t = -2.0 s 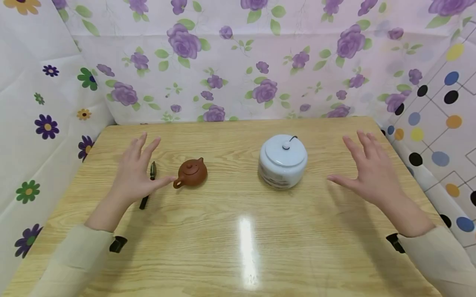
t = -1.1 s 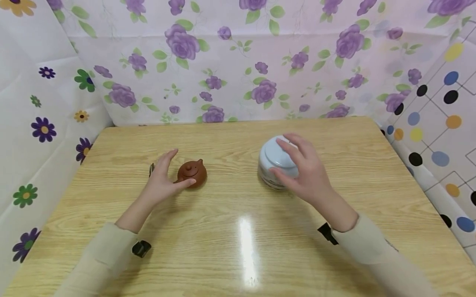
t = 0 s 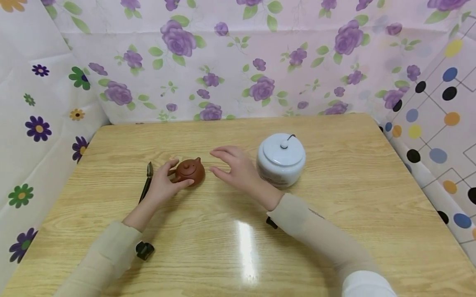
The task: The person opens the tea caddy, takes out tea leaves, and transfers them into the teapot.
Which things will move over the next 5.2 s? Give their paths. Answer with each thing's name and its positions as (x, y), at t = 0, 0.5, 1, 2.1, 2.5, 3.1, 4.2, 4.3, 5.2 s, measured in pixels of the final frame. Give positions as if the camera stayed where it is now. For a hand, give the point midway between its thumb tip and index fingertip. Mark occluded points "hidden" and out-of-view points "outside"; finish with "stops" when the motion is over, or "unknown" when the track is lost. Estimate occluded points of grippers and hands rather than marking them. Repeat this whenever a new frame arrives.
small brown clay teapot lid: (188, 167) (188, 167) (188, 167) (186, 170) (187, 170) (192, 174) (201, 211) (200, 213) (196, 218)
right hand: (208, 161) (193, 163) (184, 163) (183, 166) (185, 165) (190, 173) (198, 208) (197, 209) (192, 214)

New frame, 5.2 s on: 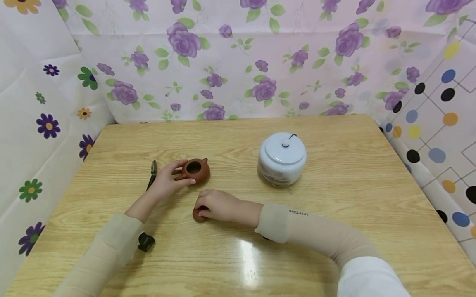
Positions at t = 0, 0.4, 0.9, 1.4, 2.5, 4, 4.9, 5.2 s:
left hand: (190, 169) (190, 164) (195, 155) (217, 147) (261, 148) (271, 150) stops
right hand: (195, 211) (196, 204) (214, 187) (246, 162) (282, 141) stops

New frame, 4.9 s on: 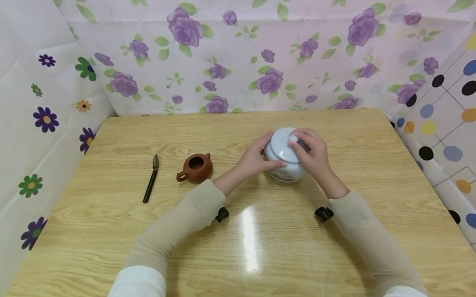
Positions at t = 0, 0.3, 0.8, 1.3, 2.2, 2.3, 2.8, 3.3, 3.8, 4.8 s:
white ceramic tea caddy lid with tassel: (289, 144) (289, 143) (289, 142) (289, 143) (289, 141) (289, 141) (290, 140) (290, 140) (300, 136) (351, 162)
right hand: (286, 141) (287, 140) (287, 139) (286, 139) (287, 138) (288, 138) (288, 138) (289, 136) (297, 132) (346, 155)

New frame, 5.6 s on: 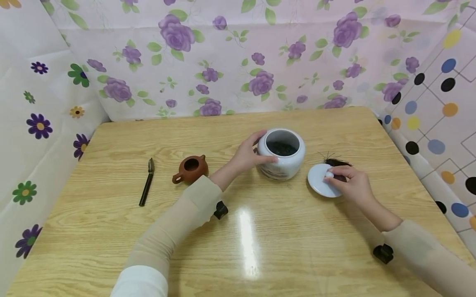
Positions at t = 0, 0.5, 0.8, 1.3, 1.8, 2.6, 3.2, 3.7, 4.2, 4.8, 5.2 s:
white ceramic tea caddy lid with tassel: (326, 180) (324, 184) (324, 184) (317, 188) stops
left hand: (269, 144) (268, 144) (269, 145) (261, 139) (216, 125) (152, 152) (142, 178) (144, 187) (143, 193) (136, 190) (134, 179)
right hand: (321, 174) (320, 179) (319, 180) (322, 156) (312, 141) (301, 141) (293, 147) stops

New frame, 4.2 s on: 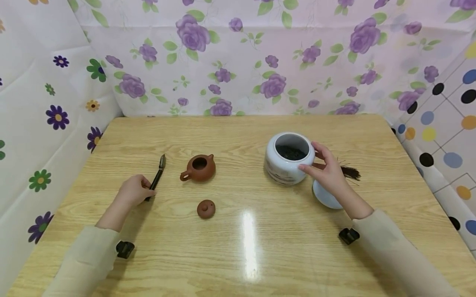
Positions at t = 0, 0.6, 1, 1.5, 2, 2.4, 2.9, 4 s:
dark long-handled tea scoop: (157, 177) (154, 176) (154, 172) (154, 166) (154, 162) (154, 161) (154, 155) (199, 141)
left hand: (152, 189) (145, 185) (144, 175) (141, 166) (139, 156) (137, 154) (134, 146) (172, 125)

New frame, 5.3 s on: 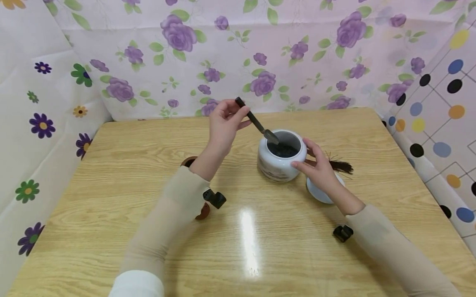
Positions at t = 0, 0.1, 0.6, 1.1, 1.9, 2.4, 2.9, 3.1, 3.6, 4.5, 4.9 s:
dark long-handled tea scoop: (257, 123) (262, 123) (275, 134) (280, 139) (271, 137) (268, 138) (266, 137) (264, 136) (262, 134) (253, 134) (244, 133)
scoopful of dark tea leaves: hidden hidden hidden hidden hidden (283, 153) (280, 151) (280, 149) (279, 146) (273, 144) (263, 142)
left hand: (244, 108) (251, 108) (274, 120) (280, 127) (265, 126) (259, 128) (255, 126) (253, 125) (250, 124) (236, 121) (226, 120)

